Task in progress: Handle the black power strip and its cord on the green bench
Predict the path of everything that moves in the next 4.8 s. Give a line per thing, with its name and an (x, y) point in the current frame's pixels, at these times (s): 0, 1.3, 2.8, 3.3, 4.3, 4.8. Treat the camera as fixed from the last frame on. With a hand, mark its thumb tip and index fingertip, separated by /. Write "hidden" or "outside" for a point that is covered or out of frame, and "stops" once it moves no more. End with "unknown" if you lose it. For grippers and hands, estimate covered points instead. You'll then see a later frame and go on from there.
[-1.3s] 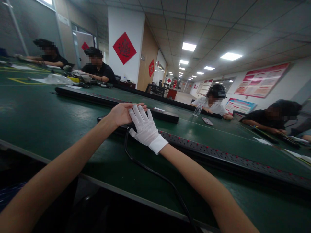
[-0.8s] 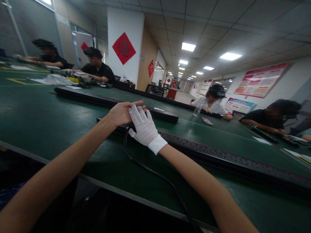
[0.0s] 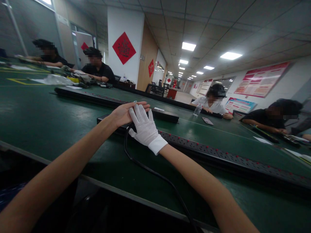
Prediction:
left hand: (138, 104)/(146, 102) (138, 108)/(145, 105) (139, 112)/(139, 111) (139, 113)/(142, 111) (139, 112)/(142, 110) (140, 111)/(143, 108)
right hand: (132, 129)/(131, 110) (132, 128)/(131, 111) (131, 129)/(130, 115) stops

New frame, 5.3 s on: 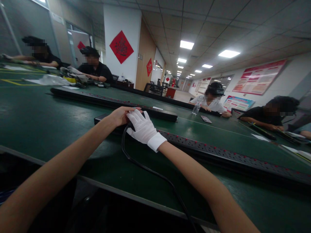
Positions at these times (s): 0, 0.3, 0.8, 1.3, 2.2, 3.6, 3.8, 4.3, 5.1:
left hand: (136, 110)/(140, 107) (137, 110)/(140, 108) (136, 110)/(140, 106) (137, 111)/(141, 109) (140, 112)/(143, 112) (141, 114)/(140, 114) stops

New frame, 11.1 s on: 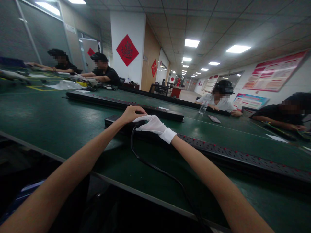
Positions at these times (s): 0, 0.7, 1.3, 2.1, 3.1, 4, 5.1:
black power cord with plug: (156, 168) (156, 168) (156, 169) (156, 168) (156, 167) (177, 160) (166, 159)
left hand: (147, 115)/(147, 115) (147, 116)/(147, 116) (147, 117)/(149, 115) (144, 113)/(146, 113) (139, 121)/(141, 120) (146, 118)/(147, 118) (132, 118)/(135, 120)
right hand: (140, 128)/(135, 121) (140, 128)/(134, 121) (139, 128)/(134, 121) (140, 128)/(135, 122) (137, 127)/(136, 122) (147, 110)/(146, 107) (132, 117)/(132, 113)

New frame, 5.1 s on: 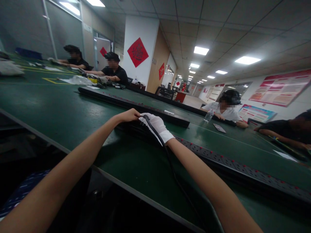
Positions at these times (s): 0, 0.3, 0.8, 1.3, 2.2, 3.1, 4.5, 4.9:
black power cord with plug: (171, 165) (165, 162) (159, 161) (158, 164) (156, 165) (155, 165) (151, 162) (151, 162)
left hand: (140, 120)/(143, 122) (142, 120)/(142, 122) (140, 120)/(141, 122) (139, 120)/(142, 124) (144, 119)/(146, 116) (143, 117)/(144, 116) (140, 119)/(144, 118) (140, 119)/(145, 120)
right hand: (141, 119)/(141, 114) (140, 121)/(140, 113) (139, 121)/(139, 113) (140, 123)/(141, 115) (140, 126)/(139, 115) stops

